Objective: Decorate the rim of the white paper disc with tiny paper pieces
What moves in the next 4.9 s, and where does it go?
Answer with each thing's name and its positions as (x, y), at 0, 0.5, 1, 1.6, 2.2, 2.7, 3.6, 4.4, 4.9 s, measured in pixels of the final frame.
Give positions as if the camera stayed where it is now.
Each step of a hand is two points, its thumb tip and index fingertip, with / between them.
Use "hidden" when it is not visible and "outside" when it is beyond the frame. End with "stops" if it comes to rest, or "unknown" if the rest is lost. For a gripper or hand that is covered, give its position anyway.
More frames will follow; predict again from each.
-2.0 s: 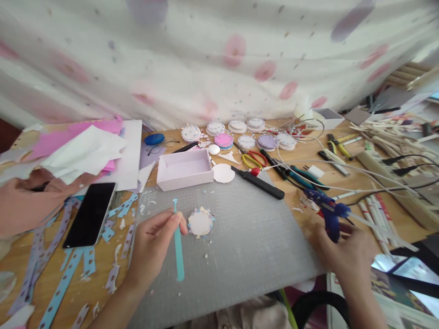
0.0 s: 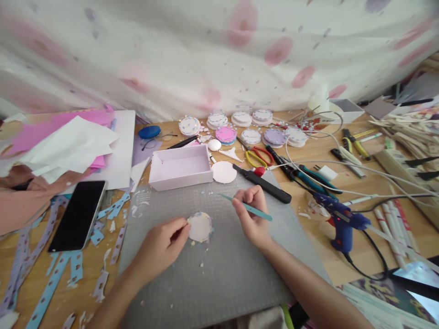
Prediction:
teal tweezers: (248, 207) (235, 211) (232, 214) (231, 215) (231, 213) (230, 215) (231, 214) (243, 192) (249, 191)
white paper disc with decorated rim: (200, 228) (201, 236) (201, 236) (201, 237) (201, 237) (201, 238) (201, 237) (207, 238) (186, 239)
tiny blue paper piece: (219, 194) (212, 216) (209, 216) (207, 219) (206, 220) (205, 221) (204, 220) hidden hidden
left hand: (190, 226)/(182, 241) (199, 223)/(187, 237) (199, 223)/(186, 236) (200, 223)/(187, 237) (200, 223)/(187, 236) (199, 224)/(185, 236) (199, 224)/(186, 237) (196, 233)/(188, 243) (173, 227)/(152, 243)
right hand: (236, 199)/(249, 204) (222, 212)/(234, 207) (218, 214)/(231, 211) (217, 216)/(231, 212) (218, 215)/(230, 211) (217, 216)/(229, 212) (218, 216)/(230, 211) (248, 190)/(255, 194) (253, 189)/(259, 195)

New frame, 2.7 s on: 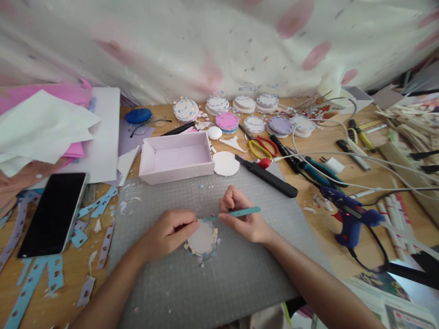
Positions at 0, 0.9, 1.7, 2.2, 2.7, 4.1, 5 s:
teal tweezers: (236, 214) (237, 212) (250, 187) (256, 185) (252, 189) (253, 181) (245, 224)
white paper disc with decorated rim: (202, 239) (202, 238) (209, 238) (185, 242) (175, 249) (204, 235) (213, 223)
left hand: (199, 222)/(183, 236) (199, 223)/(184, 238) (196, 233)/(186, 244) (169, 229)/(144, 248) (171, 232)/(146, 249) (128, 204)/(123, 222) unknown
right hand: (220, 215)/(234, 210) (222, 215)/(235, 208) (257, 184)/(262, 189) (262, 183)/(267, 190) (257, 185)/(262, 191) (261, 177)/(265, 185) (239, 216)/(221, 218)

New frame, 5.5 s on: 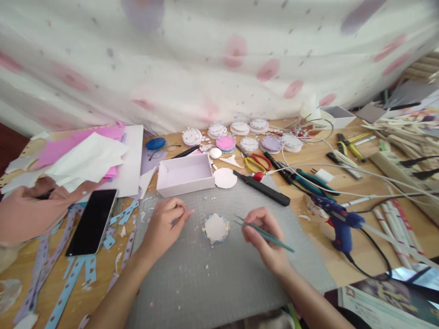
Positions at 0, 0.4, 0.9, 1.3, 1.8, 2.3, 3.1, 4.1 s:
teal tweezers: (264, 235) (239, 284) (254, 271) (284, 227) (243, 190) (236, 182) (206, 188) (237, 199)
pale pink cardboard box: (185, 175) (185, 175) (185, 175) (186, 177) (185, 182) (185, 183) (187, 183) (184, 174)
left hand: (188, 211)/(187, 219) (158, 212)/(163, 216) (180, 200)/(176, 182) (191, 200)/(186, 194) (189, 209)/(187, 200) (188, 210)/(187, 200) (188, 212)/(187, 200) (186, 197)/(178, 180)
right hand: (247, 227)/(248, 224) (225, 280)/(223, 281) (237, 264)/(241, 264) (268, 222)/(274, 222) (236, 193)/(236, 187) (230, 184)/(236, 187) (205, 191)/(204, 198) (229, 199)/(240, 202)

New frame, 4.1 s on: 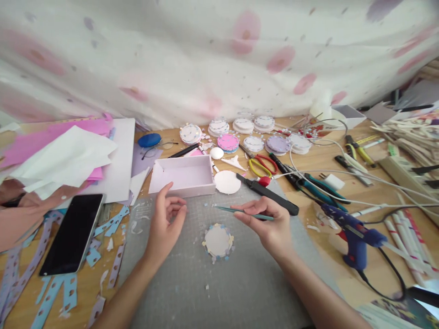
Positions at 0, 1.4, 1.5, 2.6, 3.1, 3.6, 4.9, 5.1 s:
blue hot glue gun: (354, 230) (354, 230) (354, 230) (354, 230) (375, 229) (256, 212) (248, 212) (248, 212)
teal tweezers: (246, 214) (239, 221) (240, 220) (185, 296) (190, 261) (194, 255) stops
tiny lilac paper piece: (214, 206) (207, 219) (208, 215) (181, 240) (195, 219) (205, 220) (206, 224) (206, 224)
left hand: (184, 207)/(175, 186) (198, 225)/(202, 227) (197, 223)/(201, 226) (184, 261)/(189, 289) (195, 232)/(194, 255) (205, 231)/(200, 255) stops
right hand: (235, 214)/(249, 218) (227, 223)/(242, 225) (231, 221)/(245, 225) unknown

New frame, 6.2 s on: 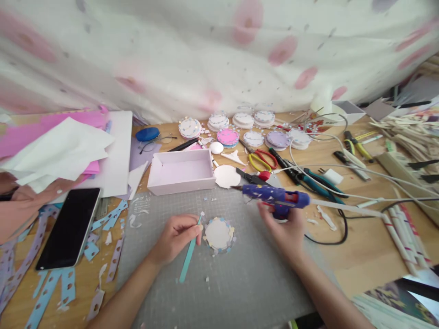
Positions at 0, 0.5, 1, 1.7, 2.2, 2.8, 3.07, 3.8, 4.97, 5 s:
blue hot glue gun: (277, 196) (344, 222) stops
teal tweezers: (190, 250) (186, 281) (195, 288) (249, 250) (251, 223) (243, 232) (242, 243) (242, 250) (258, 232) (261, 226)
tiny lilac paper piece: (202, 214) (194, 223) (190, 225) (219, 213) (220, 218) (215, 216) (215, 217) (215, 220) hidden hidden
left hand: (202, 225)/(196, 248) (194, 242)/(194, 271) (197, 244)/(203, 272) (215, 224)/(215, 251) (207, 225)/(204, 237) stops
right hand: (263, 204)/(271, 204) (329, 228)/(340, 237) unknown

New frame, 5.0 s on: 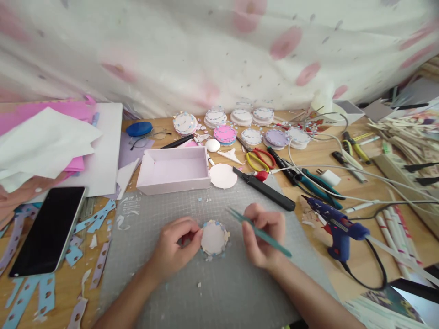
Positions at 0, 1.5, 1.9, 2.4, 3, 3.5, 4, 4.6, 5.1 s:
teal tweezers: (258, 232) (249, 195) (216, 190) (226, 189) (242, 187) (236, 203) (229, 215) stops
pale pink cardboard box: (174, 170) (174, 180) (174, 181) (172, 181) (173, 180) (173, 174) stops
tiny cream paper piece: hidden hidden hidden hidden (203, 191) (206, 205) (197, 218) (198, 219) (201, 223)
left hand: (201, 230)/(196, 244) (183, 214)/(179, 204) (183, 215)/(179, 203) (183, 217)/(179, 202) (182, 216)/(178, 197) (181, 211)/(173, 190) (196, 223)/(198, 222) (193, 222)/(198, 225) (195, 224)/(199, 228)
right hand: (243, 224)/(256, 231) (245, 198)/(259, 196) (220, 188)/(214, 194) (217, 185)/(203, 185) (233, 187)/(254, 187) (232, 203)/(249, 202) (224, 214)/(241, 215) stops

